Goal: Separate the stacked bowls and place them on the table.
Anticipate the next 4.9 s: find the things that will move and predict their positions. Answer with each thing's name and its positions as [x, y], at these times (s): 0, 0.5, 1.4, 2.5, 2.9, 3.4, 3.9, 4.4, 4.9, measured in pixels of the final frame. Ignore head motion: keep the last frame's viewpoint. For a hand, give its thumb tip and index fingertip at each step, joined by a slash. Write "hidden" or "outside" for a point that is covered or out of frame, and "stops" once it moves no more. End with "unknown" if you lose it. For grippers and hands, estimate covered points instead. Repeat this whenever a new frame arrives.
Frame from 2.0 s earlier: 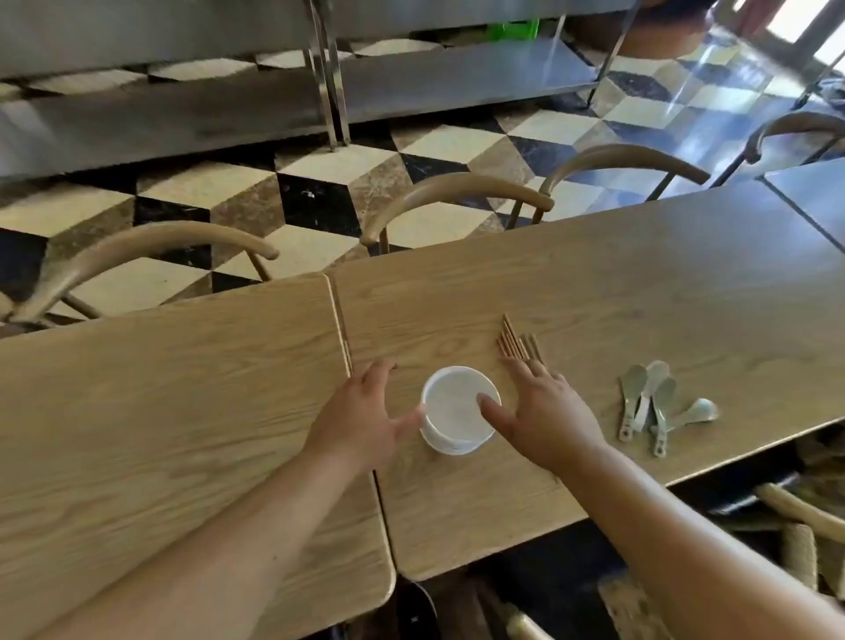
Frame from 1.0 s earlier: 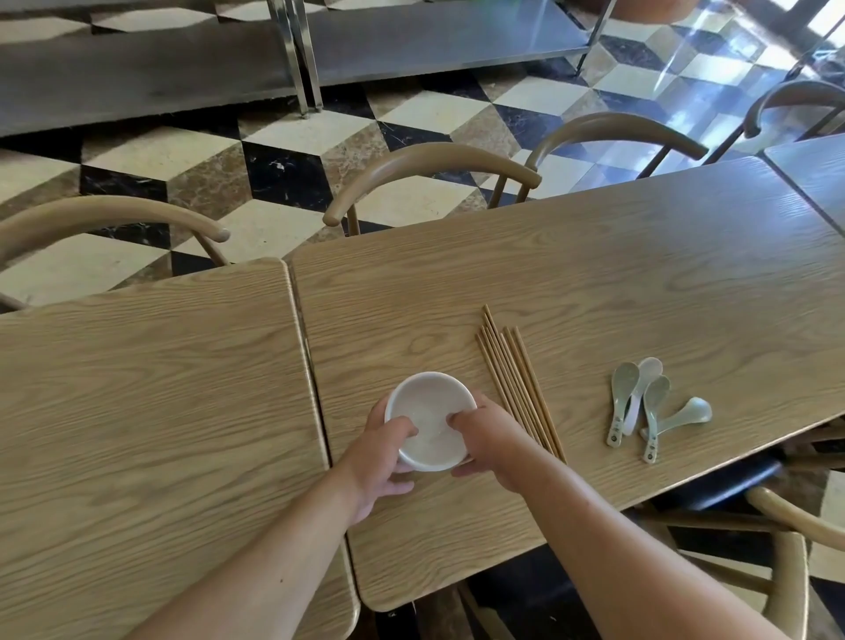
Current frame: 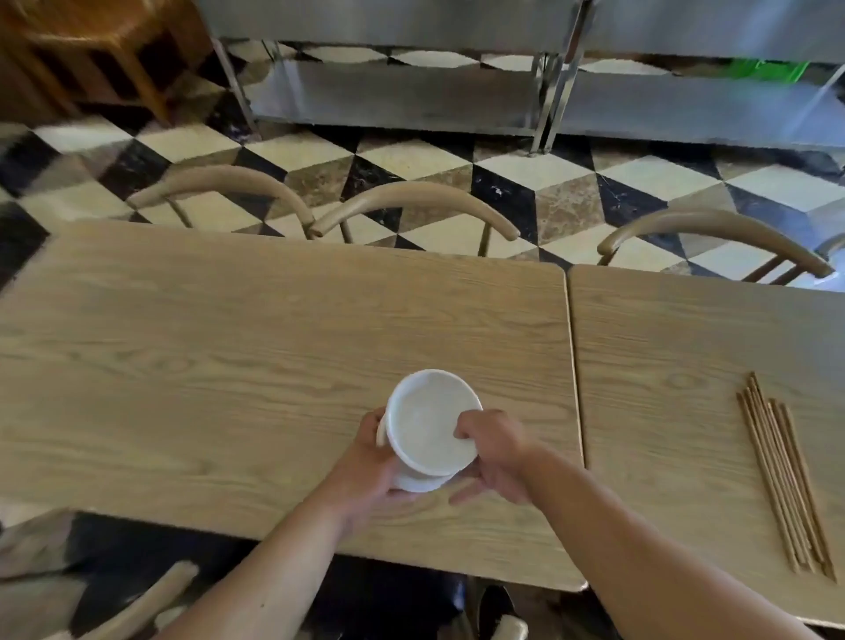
small white bowl: [434, 422] [364, 414] [393, 447] stops
small white bowl: [415, 478] [287, 458] [258, 456] outside [28, 402] [66, 408] stops
left hand: [431, 444]/[411, 417] [256, 481]/[265, 436] [235, 476]/[237, 430] outside outside outside outside outside outside
right hand: [458, 439]/[449, 435] [385, 437]/[384, 436] [407, 448]/[439, 438] outside [47, 416]/[61, 398] [73, 428]/[106, 403] outside outside outside

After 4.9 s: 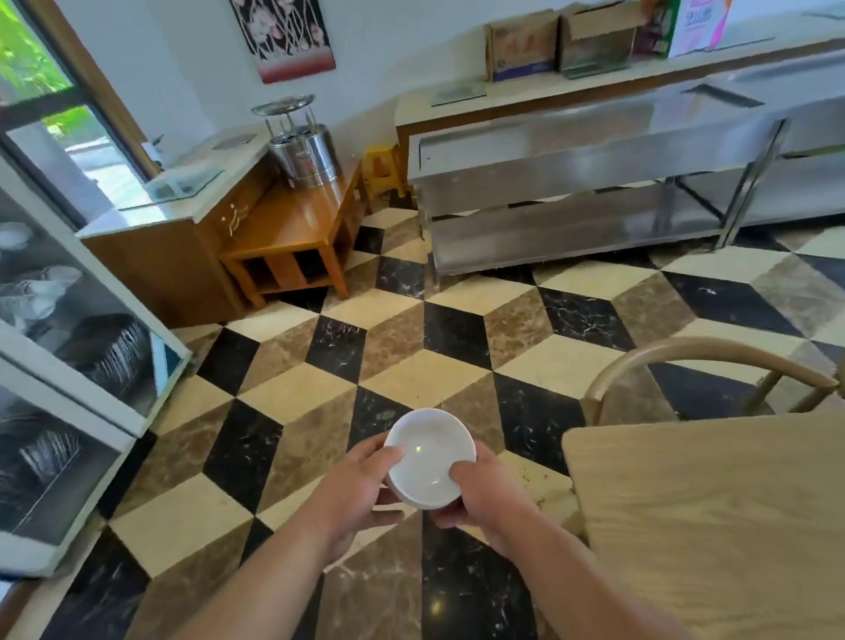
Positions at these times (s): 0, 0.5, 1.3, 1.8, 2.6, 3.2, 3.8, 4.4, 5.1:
small white bowl: [429, 457] [461, 284] [579, 193] [747, 189] outside [817, 443] [770, 486] [759, 487] [759, 487]
small white bowl: hidden hidden hidden [708, 190] outside outside outside outside outside
left hand: [404, 444]/[401, 439] [439, 269]/[442, 271] [562, 158]/[570, 172] [731, 153]/[736, 164] outside outside outside outside outside
right hand: [456, 468]/[446, 446] [475, 297]/[473, 282] [586, 200]/[594, 196] [756, 195]/[758, 195] outside [788, 414]/[803, 440] [761, 464]/[750, 483] outside outside

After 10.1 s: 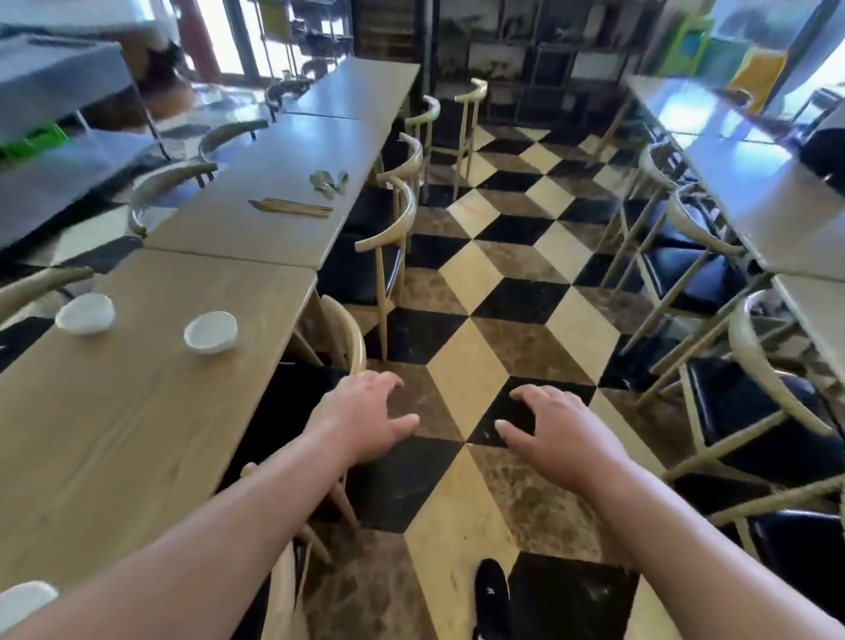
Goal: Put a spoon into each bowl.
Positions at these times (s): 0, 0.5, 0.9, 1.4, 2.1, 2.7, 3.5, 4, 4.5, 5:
pale green soup spoon: hidden [332, 181] [332, 181] [332, 181] [330, 177] [319, 177] [174, 288] [178, 303] [188, 309] [210, 320]
pale green soup spoon: hidden [342, 178] [342, 178] [342, 178] [338, 176] [322, 180] [175, 297] [177, 322] [179, 347] [175, 358]
pale green soup spoon: hidden [320, 183] [320, 183] [320, 183] [318, 178] [295, 177] [163, 303] [164, 312] [156, 344] [149, 355]
white soup spoon: hidden hidden [323, 175] [323, 175] [320, 172] [297, 173] [151, 285] [146, 296] [145, 334] [137, 342]
left hand: [420, 414]/[403, 375] [389, 268]/[364, 258] [350, 202]/[335, 202] [333, 143]/[318, 145] [330, 176]/[316, 187] [306, 182]/[314, 183] [181, 283]/[203, 296] [192, 292]/[201, 300] [176, 333]/[188, 327] [172, 342]/[186, 339]
right hand: [493, 419]/[510, 386] [442, 234]/[441, 221] [392, 179]/[393, 172] [354, 130]/[356, 132] [330, 173]/[340, 172] [326, 178]/[328, 181] [196, 290]/[203, 288] [194, 304]/[200, 306] [206, 303]/[208, 307] [217, 305]/[219, 304]

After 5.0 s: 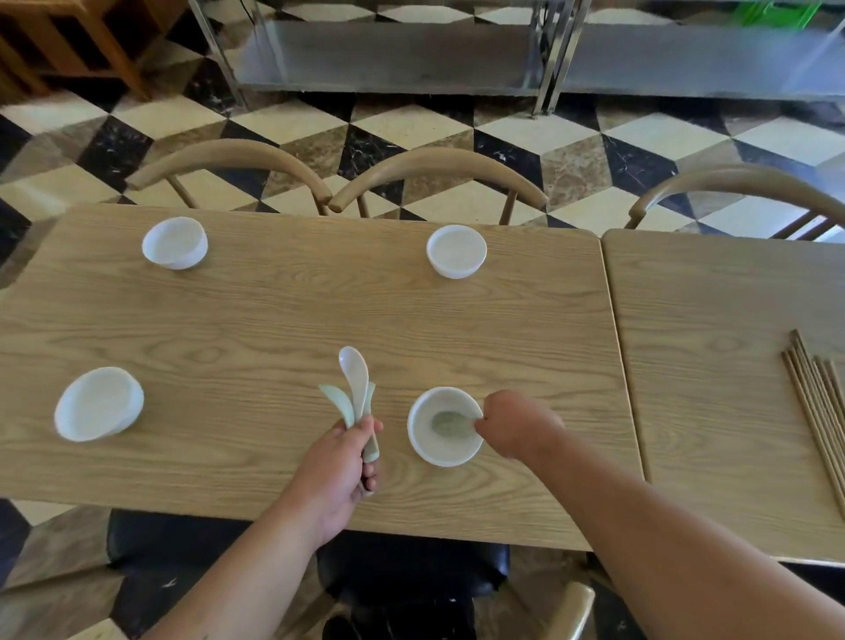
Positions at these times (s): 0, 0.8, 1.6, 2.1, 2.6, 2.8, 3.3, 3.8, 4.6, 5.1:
pale green soup spoon: [370, 416] [16, 442] [107, 395] [109, 405] [117, 406] stops
pale green soup spoon: [339, 402] outside outside outside outside outside outside outside outside outside
white soup spoon: [355, 379] outside outside outside outside outside outside outside outside outside
left hand: [369, 420]/[383, 433] outside/[29, 440] outside outside outside outside outside outside outside outside
right hand: [488, 422]/[492, 425] [10, 406]/outside [117, 413]/[126, 405] [119, 411]/[125, 375] outside outside outside outside outside outside

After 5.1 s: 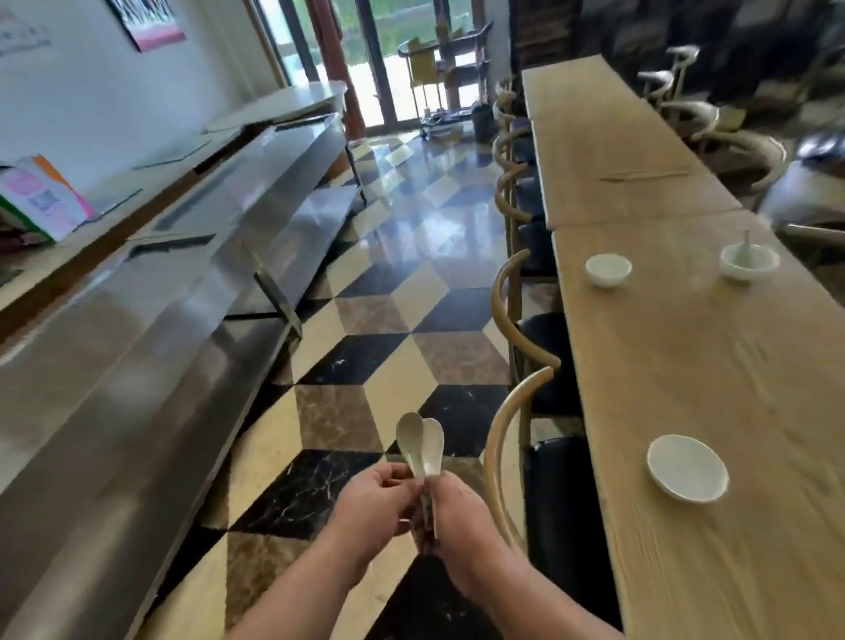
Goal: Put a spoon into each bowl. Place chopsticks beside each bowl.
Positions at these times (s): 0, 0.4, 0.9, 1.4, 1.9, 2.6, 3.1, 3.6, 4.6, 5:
pale green soup spoon: [411, 446] [493, 329] [528, 268] [617, 332] [669, 376] [641, 262] [605, 244] [609, 237] hidden hidden
white soup spoon: [432, 450] [514, 347] [561, 299] [671, 408] [681, 473] [687, 484] [687, 484] [687, 484] hidden hidden
left hand: [418, 485]/[423, 484] [497, 356]/[497, 362] [528, 301]/[528, 307] [611, 366]/[611, 374] [652, 400]/[650, 408] [638, 298]/[639, 309] [609, 268]/[612, 273] [615, 298]/[614, 306] outside unknown
right hand: [435, 481]/[409, 489] [506, 357]/[485, 361] [535, 303]/[521, 309] [642, 421]/[624, 420] [704, 497]/[691, 496] [643, 297]/[634, 304] [613, 272]/[607, 279] [628, 281]/[618, 295] outside unknown

